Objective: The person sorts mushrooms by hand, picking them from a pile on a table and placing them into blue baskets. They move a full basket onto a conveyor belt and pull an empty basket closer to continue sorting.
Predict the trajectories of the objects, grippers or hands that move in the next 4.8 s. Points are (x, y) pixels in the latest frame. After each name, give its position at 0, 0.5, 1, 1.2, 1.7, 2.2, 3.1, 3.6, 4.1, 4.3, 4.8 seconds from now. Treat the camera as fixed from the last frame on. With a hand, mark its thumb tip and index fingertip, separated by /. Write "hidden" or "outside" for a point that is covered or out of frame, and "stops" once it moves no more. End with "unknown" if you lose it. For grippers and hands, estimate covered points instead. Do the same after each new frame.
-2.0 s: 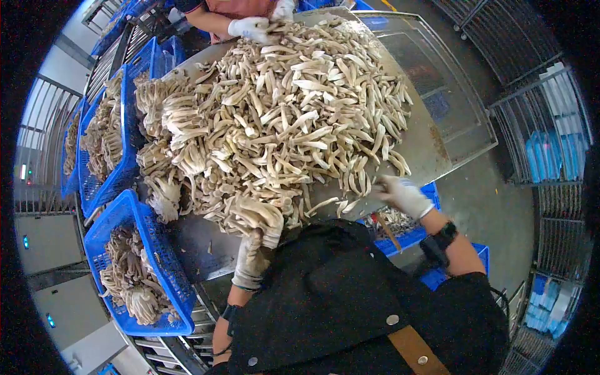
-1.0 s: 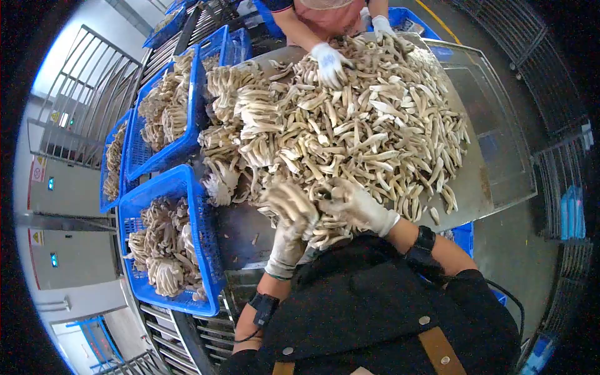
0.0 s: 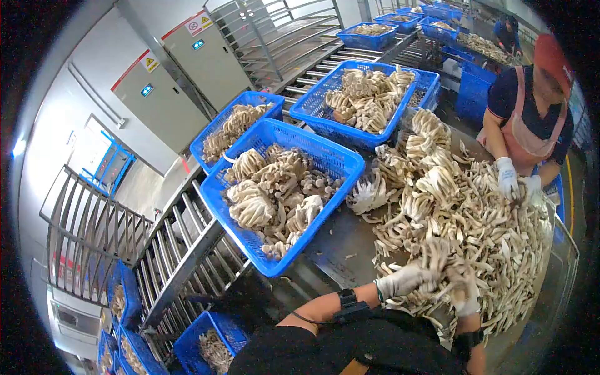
left hand: (432, 273)/(435, 274) (439, 274)/(441, 269) (446, 273)/(448, 267) (450, 281)/(453, 275) (447, 267)/(449, 258) (401, 284)/(394, 264) (434, 276)/(439, 270) (395, 269)/(392, 261) (426, 284)/(422, 275) (407, 299)/(402, 289) (420, 260)/(423, 260)
right hand: (455, 276)/(456, 261) (459, 265)/(457, 258) (458, 271)/(472, 249) (457, 275)/(466, 253) (466, 266)/(472, 251) (420, 310)/(426, 295) (448, 278)/(451, 263) (399, 298)/(401, 291) (479, 259)/(482, 246) (513, 238)/(517, 226) (432, 263)/(437, 249)

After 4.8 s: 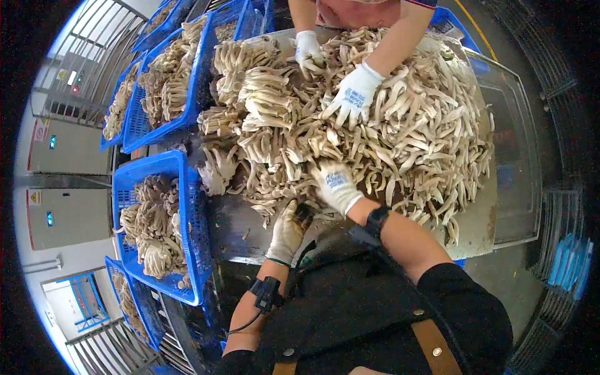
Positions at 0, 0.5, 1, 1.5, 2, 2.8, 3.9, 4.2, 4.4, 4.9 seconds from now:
pale mushroom clump: hidden hidden hidden hidden hidden (293, 191) (293, 195) (306, 185) (291, 192) (282, 197)
left hand: (298, 204)/(304, 199) (330, 220)/(334, 210) (341, 236)/(342, 222) (332, 220)/(335, 210) (314, 223)/(311, 215) (293, 218)/(276, 202) (295, 216)/(304, 203) (309, 213)/(313, 194) (301, 208)/(306, 201) (298, 214)/(294, 195)
right hand: (318, 194)/(316, 176) (353, 205)/(353, 190) (341, 225)/(334, 201) (349, 205)/(343, 199) (363, 208)/(366, 191) (296, 191)/(299, 171) (322, 217)/(322, 186) (335, 205)/(331, 186) (330, 207)/(323, 188) (321, 202)/(316, 185)

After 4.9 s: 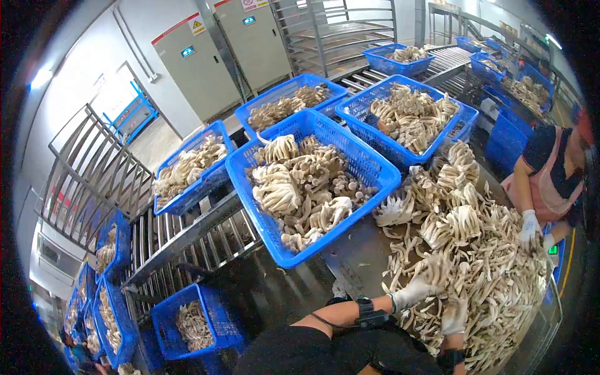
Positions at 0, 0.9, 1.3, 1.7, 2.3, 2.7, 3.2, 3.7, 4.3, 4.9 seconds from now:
blue basket of mushroom clusters: (191, 169) (191, 169) (191, 169) (191, 169) (191, 169) (191, 169) (191, 169) (158, 171) (159, 205) (154, 213)
left hand: (442, 290)/(442, 278) (448, 290)/(446, 278) (445, 283)/(442, 271) (443, 290)/(443, 273) (446, 281)/(446, 268) (448, 282)/(455, 270) (250, 215)/(268, 204) (177, 194)/(182, 195) (142, 241)/(147, 242) (139, 261)/(146, 262)
right hand: (455, 294)/(456, 284) (457, 295)/(461, 286) (457, 298)/(464, 287) (457, 292)/(464, 282) (460, 287)/(476, 276) (470, 282)/(466, 274) (462, 252)/(476, 244) (416, 210)/(432, 198) (215, 169)/(219, 157) (193, 203)/(196, 200)

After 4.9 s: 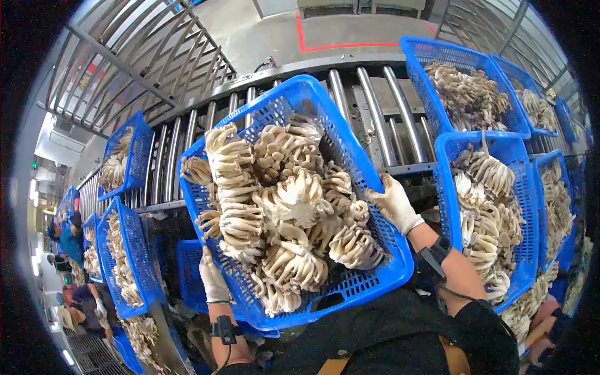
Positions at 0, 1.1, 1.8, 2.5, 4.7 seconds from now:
blue basket of mushroom clusters: (292, 206) (444, 280) (452, 259) (463, 236) (463, 236)
left hand: (204, 248)/(214, 242) (394, 160)/(398, 183) (439, 163)/(430, 176) outside outside
right hand: (368, 191)/(369, 182) outside/(487, 366) outside outside outside

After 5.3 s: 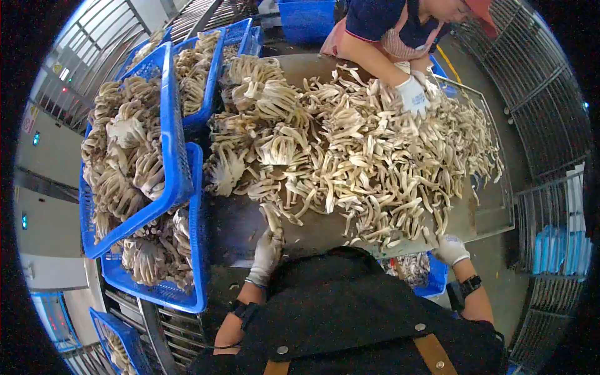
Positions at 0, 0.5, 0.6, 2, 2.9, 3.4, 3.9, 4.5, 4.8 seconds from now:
small bunch of mushroom stems: (273, 222) (250, 225) (251, 226) (259, 223) (265, 213) (266, 215) (281, 217) (293, 234) (269, 242)
left hand: (280, 229)/(281, 226) (255, 227)/(256, 230) (255, 228)/(258, 231) (265, 232)/(268, 224) (270, 223)/(273, 216) (270, 226)/(272, 217) (287, 228)/(289, 218) (295, 246)/(297, 237) (273, 253)/(275, 244)
right hand: (421, 244)/(426, 234) (346, 199)/(344, 185) (350, 200)/(346, 185) (344, 172)/(349, 168) (317, 146)/(315, 145) (316, 158)/(323, 153) (375, 154)/(379, 144) (392, 170)/(400, 156) (391, 164)/(395, 150)

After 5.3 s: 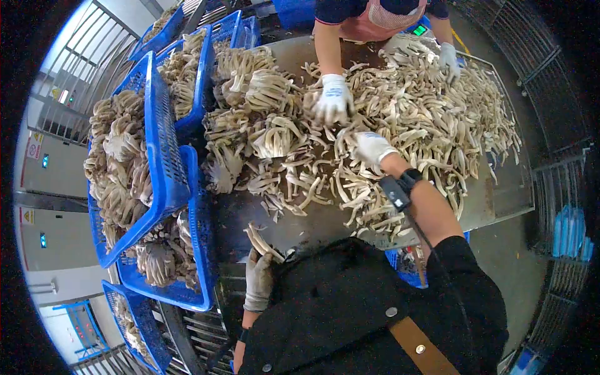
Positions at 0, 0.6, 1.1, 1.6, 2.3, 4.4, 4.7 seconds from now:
small bunch of mushroom stems: (263, 244) (274, 237) (317, 214) (285, 220) hidden hidden hidden
handful of loose mushrooms: hidden hidden hidden hidden hidden (289, 131) (314, 202)
left hand: (270, 253)/(267, 241) (279, 247)/(279, 236) (321, 235)/(324, 222) (291, 235)/(296, 220) (273, 201)/(257, 180) (283, 159)/(255, 122) (311, 217)/(302, 194)
right hand: (349, 151)/(354, 148) (387, 183)/(392, 176) (328, 235)/(323, 215) (380, 240)/(378, 227) (362, 188)/(374, 167) (319, 145)/(310, 141) (317, 207)/(315, 190)

